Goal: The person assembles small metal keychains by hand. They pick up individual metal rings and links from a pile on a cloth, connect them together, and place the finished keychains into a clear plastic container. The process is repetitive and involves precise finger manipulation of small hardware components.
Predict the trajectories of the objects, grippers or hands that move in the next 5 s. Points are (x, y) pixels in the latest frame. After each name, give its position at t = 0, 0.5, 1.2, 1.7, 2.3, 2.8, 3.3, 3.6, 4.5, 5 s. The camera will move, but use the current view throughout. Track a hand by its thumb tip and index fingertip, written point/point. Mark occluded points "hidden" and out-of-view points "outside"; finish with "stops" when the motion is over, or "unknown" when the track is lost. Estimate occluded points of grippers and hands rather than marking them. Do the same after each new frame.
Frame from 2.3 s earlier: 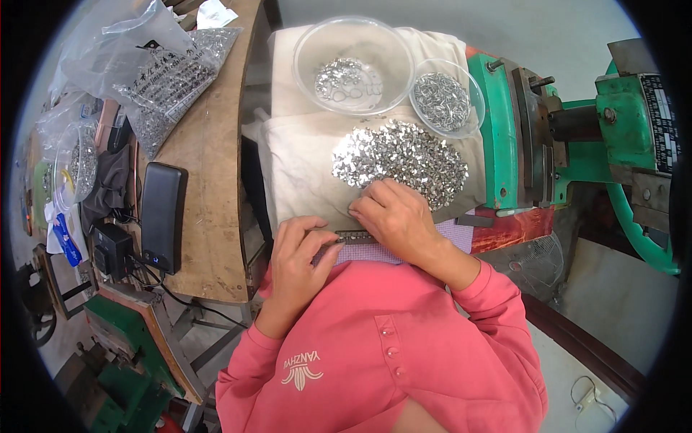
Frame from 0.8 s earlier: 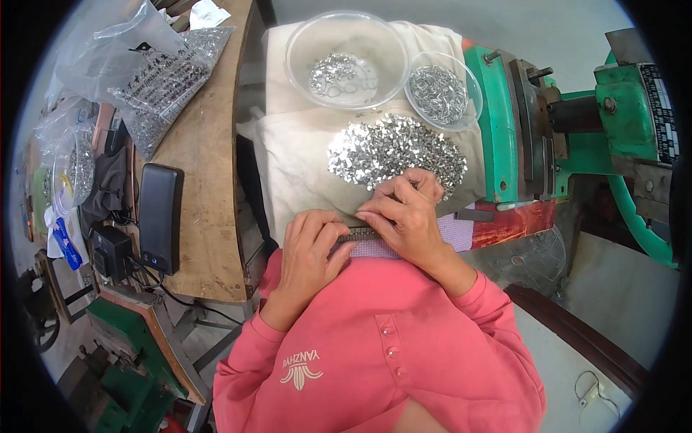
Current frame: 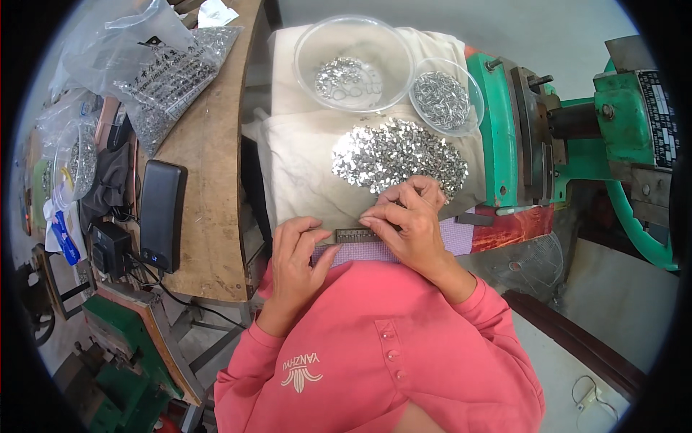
right hand: (366, 224)/(368, 217) (346, 230)/(348, 224) (349, 234)/(351, 225) (352, 233)/(356, 225) (356, 236)/(365, 224) (362, 236)/(370, 224) (379, 225)/(383, 218) (365, 234)/(370, 225) (377, 233)/(380, 224) (382, 234)/(387, 224)

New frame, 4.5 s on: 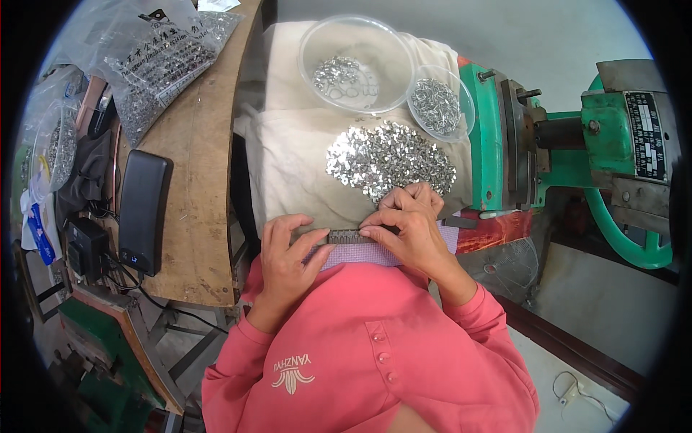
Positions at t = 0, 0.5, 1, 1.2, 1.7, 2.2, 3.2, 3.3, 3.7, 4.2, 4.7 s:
right hand: (366, 235)/(369, 226) (371, 236)/(376, 226) (374, 234)/(379, 225) (375, 235)/(379, 226) (381, 235)/(386, 227) (385, 234)/(390, 227) (354, 234)/(359, 226) (358, 233)/(362, 224) (396, 231)/(398, 226) (392, 235)/(396, 228) (378, 244)/(378, 238)

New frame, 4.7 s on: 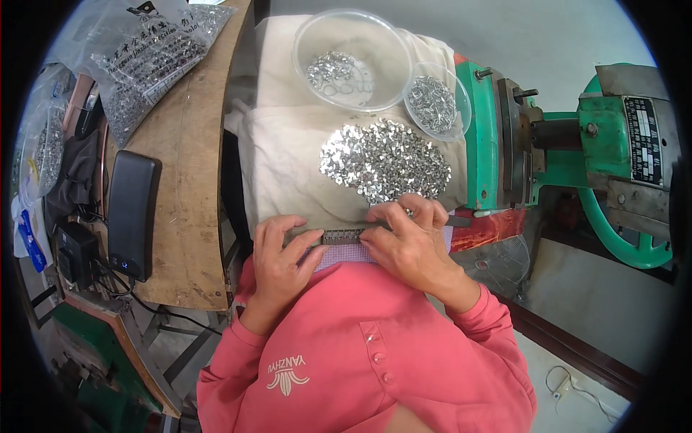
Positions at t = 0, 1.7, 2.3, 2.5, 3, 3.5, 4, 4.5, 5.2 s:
left hand: (320, 249)/(316, 234) (324, 250)/(322, 233) (325, 249)/(321, 234) (325, 251)/(321, 236) (331, 251)/(332, 239) stops
right hand: (372, 244)/(372, 238) (372, 239)/(373, 232) (405, 214)/(403, 209) (437, 143)/(438, 136) (386, 206)/(389, 199) (360, 234)/(364, 226) (360, 232)/(364, 224) (364, 232)/(364, 225) (366, 244)/(369, 240)

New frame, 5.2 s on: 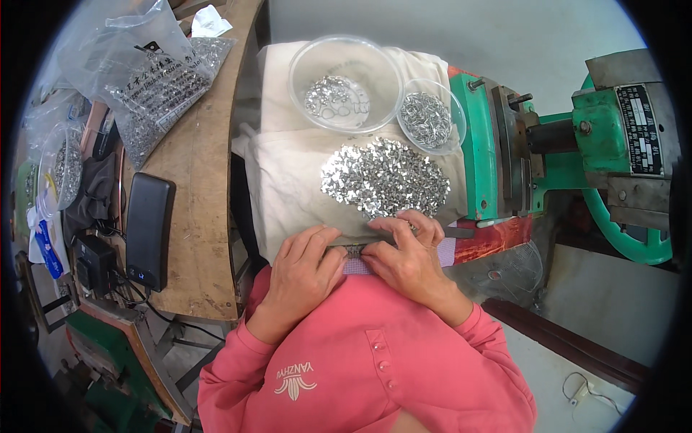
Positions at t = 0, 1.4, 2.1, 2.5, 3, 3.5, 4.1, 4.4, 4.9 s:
left hand: (339, 262)/(339, 253) (345, 260)/(337, 220) (342, 261)/(332, 218) (343, 262)/(331, 218) (343, 262)/(330, 215) (344, 260)/(331, 213) (346, 260)/(332, 212) (340, 266)/(327, 224) (321, 269)/(308, 250)
right hand: (370, 258)/(372, 254) (392, 268)/(399, 266) (394, 270)/(398, 267) (394, 269)/(397, 268) (394, 269)/(398, 268) (394, 270)/(397, 269) (395, 269)/(398, 268) (393, 269)/(397, 268) (367, 255)/(368, 255)

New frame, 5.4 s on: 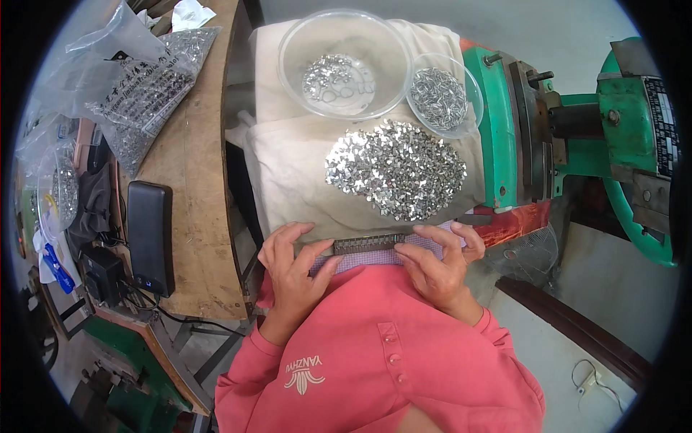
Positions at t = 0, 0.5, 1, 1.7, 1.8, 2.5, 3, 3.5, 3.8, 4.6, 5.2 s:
right hand: (402, 253)/(399, 251) (383, 251)/(381, 248) (396, 249)/(396, 245) (386, 244)/(386, 242) (397, 242)/(397, 240) (381, 249)/(380, 242) (423, 237)/(428, 234) (429, 238)/(434, 233) (442, 239)/(447, 236) (407, 242)/(412, 234) (394, 245)/(400, 237)

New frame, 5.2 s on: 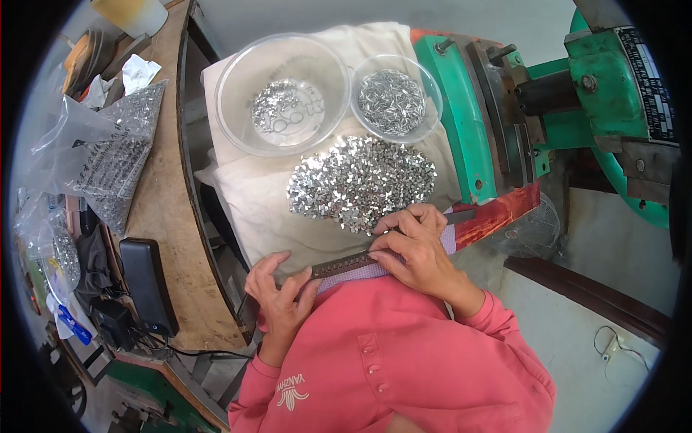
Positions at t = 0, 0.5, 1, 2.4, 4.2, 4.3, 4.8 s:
flat dark metal strip: (460, 216) (460, 216) (460, 216) (453, 218) (449, 229) (442, 235) (433, 231)
left hand: (317, 283)/(306, 273) (317, 282)/(305, 271) (317, 281)/(308, 271) (316, 281)/(304, 270) (297, 285)/(292, 279) (297, 284)/(294, 280) (305, 281)/(294, 277)
right hand: (374, 257)/(379, 249) (373, 256)/(377, 248) (376, 255)/(377, 247) (449, 229)/(458, 213) (450, 239)/(457, 226) (443, 243)/(451, 229) (432, 242)/(439, 231)

